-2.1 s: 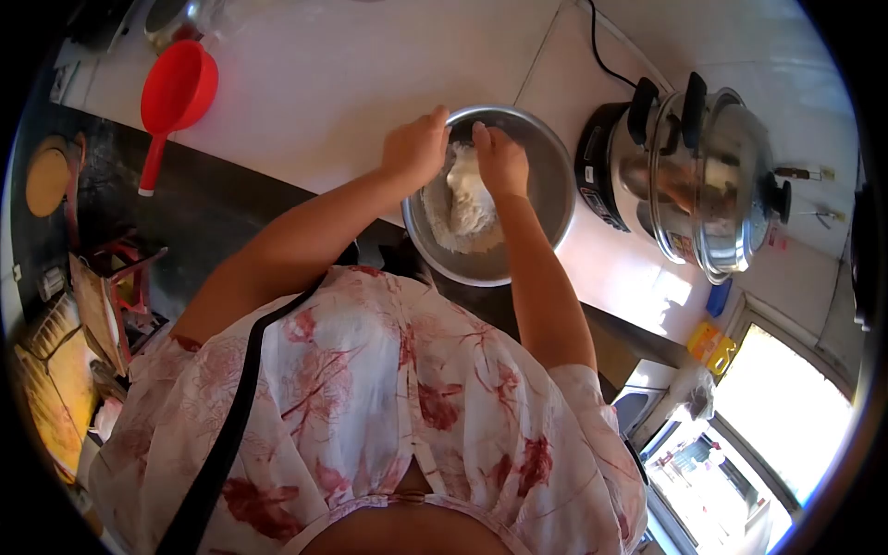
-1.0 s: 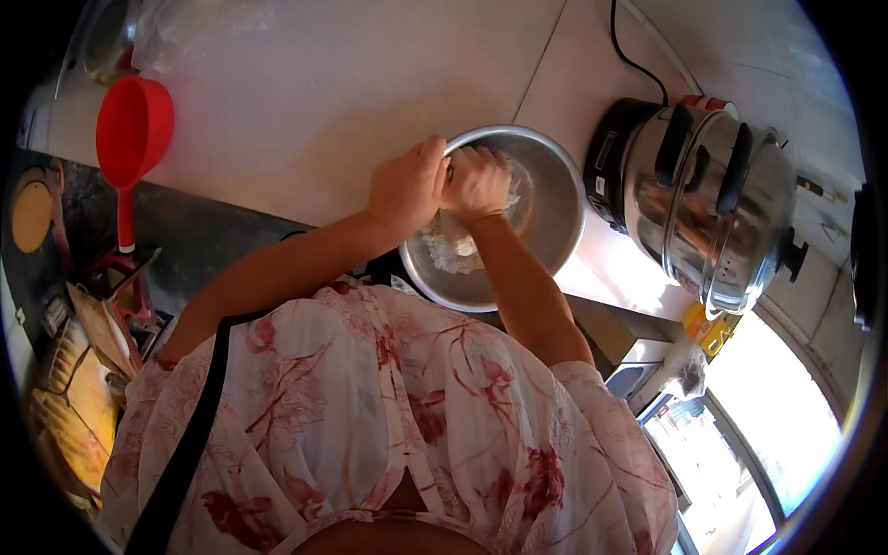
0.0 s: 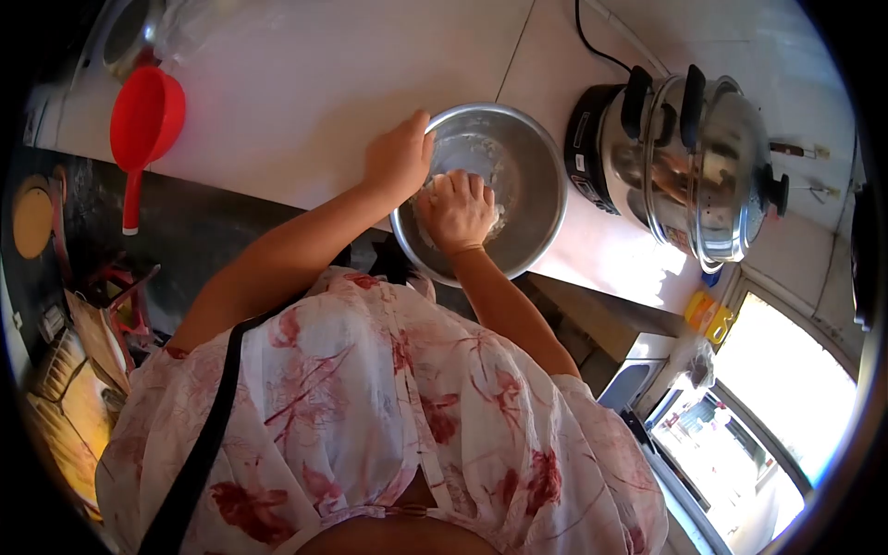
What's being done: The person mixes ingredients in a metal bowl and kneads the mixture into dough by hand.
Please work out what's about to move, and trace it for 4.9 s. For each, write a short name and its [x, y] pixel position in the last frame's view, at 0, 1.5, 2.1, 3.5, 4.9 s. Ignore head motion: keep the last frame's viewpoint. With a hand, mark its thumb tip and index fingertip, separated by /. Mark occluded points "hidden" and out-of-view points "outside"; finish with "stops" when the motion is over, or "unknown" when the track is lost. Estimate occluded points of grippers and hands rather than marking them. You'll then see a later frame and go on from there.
lump of white dough: [461, 215] [438, 196] [444, 188] [459, 191] [455, 186]
metal mixing bowl: [479, 194] [469, 179] [470, 166] [473, 159] [475, 157]
left hand: [433, 134]/[423, 130] [417, 115]/[407, 112] [416, 118]/[408, 114] [415, 114]/[406, 110] [412, 112]/[405, 104]
right hand: [429, 192]/[439, 189] [452, 145]/[455, 159] [439, 130]/[445, 136] [422, 156]/[428, 143] [428, 157]/[436, 164]

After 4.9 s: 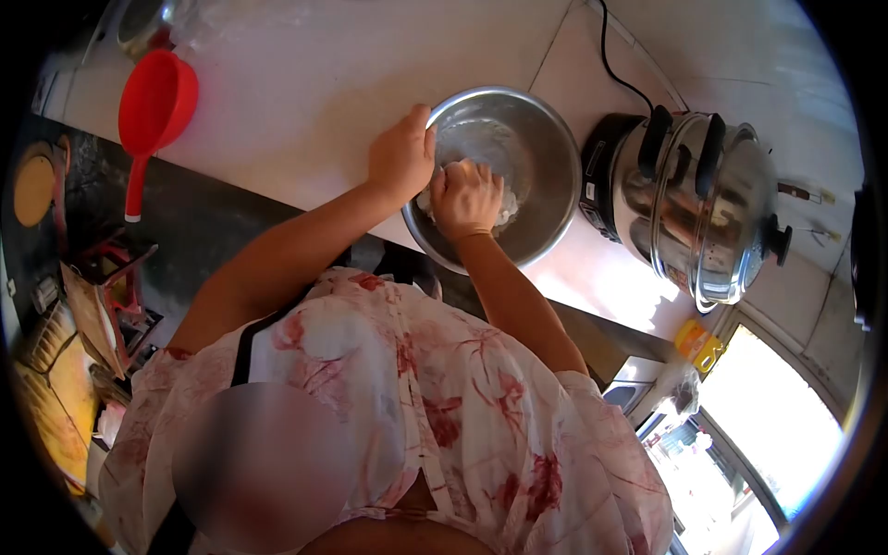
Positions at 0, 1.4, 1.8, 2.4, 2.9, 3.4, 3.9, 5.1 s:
lump of white dough: [468, 205] [484, 176] [475, 173] [463, 206] [476, 210] [475, 205] [468, 165] [468, 186]
right hand: [443, 174]/[451, 181] [427, 161]/[435, 147] [430, 142]/[439, 143] [442, 169]/[456, 164] [443, 186]/[457, 177] [442, 183]/[451, 179] [464, 178]/[484, 141] [467, 151]/[468, 130]

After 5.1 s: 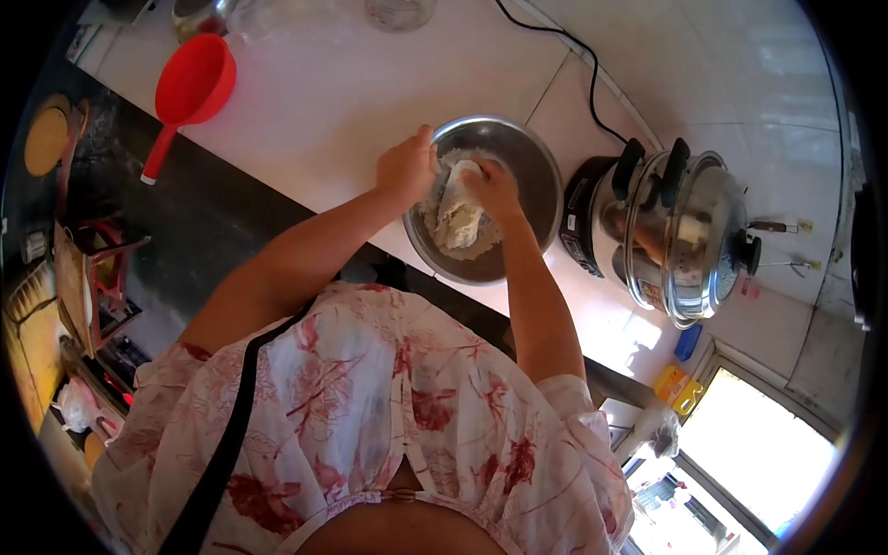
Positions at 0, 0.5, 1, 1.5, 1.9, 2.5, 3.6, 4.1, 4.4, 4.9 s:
lump of white dough: [461, 208] [451, 220] [453, 220] [456, 232] [458, 225] [453, 223] [462, 217] [450, 235] [450, 233] [454, 243]
metal mixing bowl: [483, 200] [481, 205] [480, 199] [479, 206] [478, 210] [480, 201] [479, 216] [481, 217] [478, 211] [479, 221]
left hand: [434, 148]/[427, 138] [435, 155]/[428, 147] [436, 153]/[431, 146] [434, 153]/[426, 147] [436, 158]/[429, 153] stops
right hand: [463, 176]/[466, 159] [448, 173]/[462, 171] [449, 157]/[460, 163] [444, 189]/[463, 196] [444, 210]/[456, 206] [446, 171]/[454, 179] [500, 178]/[491, 186] [443, 183]/[454, 184] [447, 170]/[453, 179] [453, 192]/[464, 204]

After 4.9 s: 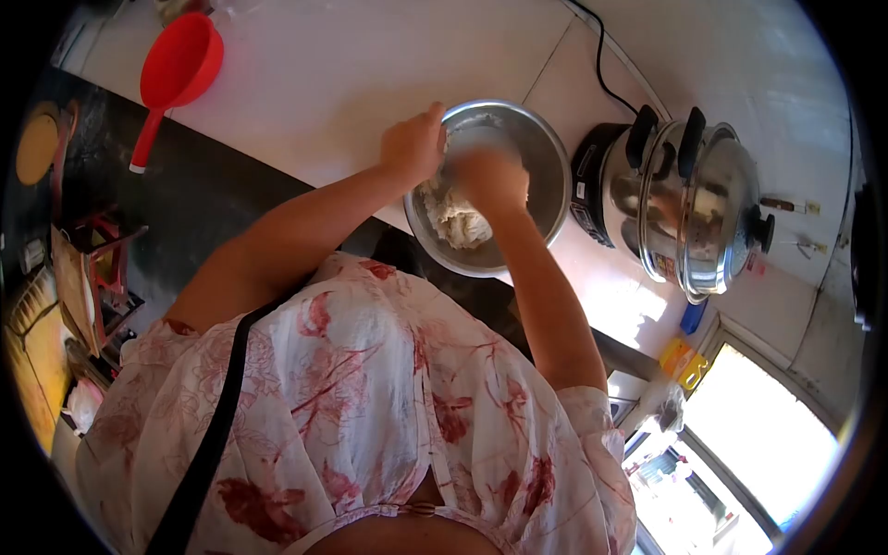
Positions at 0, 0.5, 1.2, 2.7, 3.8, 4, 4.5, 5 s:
lump of white dough: [461, 212] [469, 197] [460, 198] [465, 194] [473, 202] [470, 197] stops
metal mixing bowl: [487, 189] [488, 181] [491, 176] [493, 175] [492, 175] [495, 172] [494, 171] [492, 181]
right hand: [458, 159]/[471, 172] [452, 177]/[462, 173] [453, 137]/[465, 149] [468, 133]/[476, 144] [457, 178]/[468, 177] [462, 162]/[472, 163] [469, 131]/[476, 144] [478, 155]/[485, 170]

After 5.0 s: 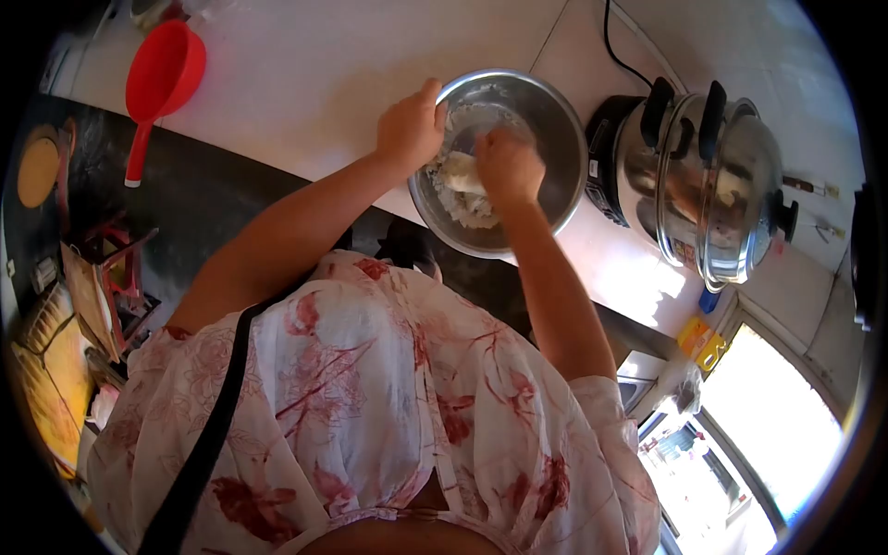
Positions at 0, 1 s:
right hand: [480, 136]/[489, 152] [475, 126]/[483, 130]

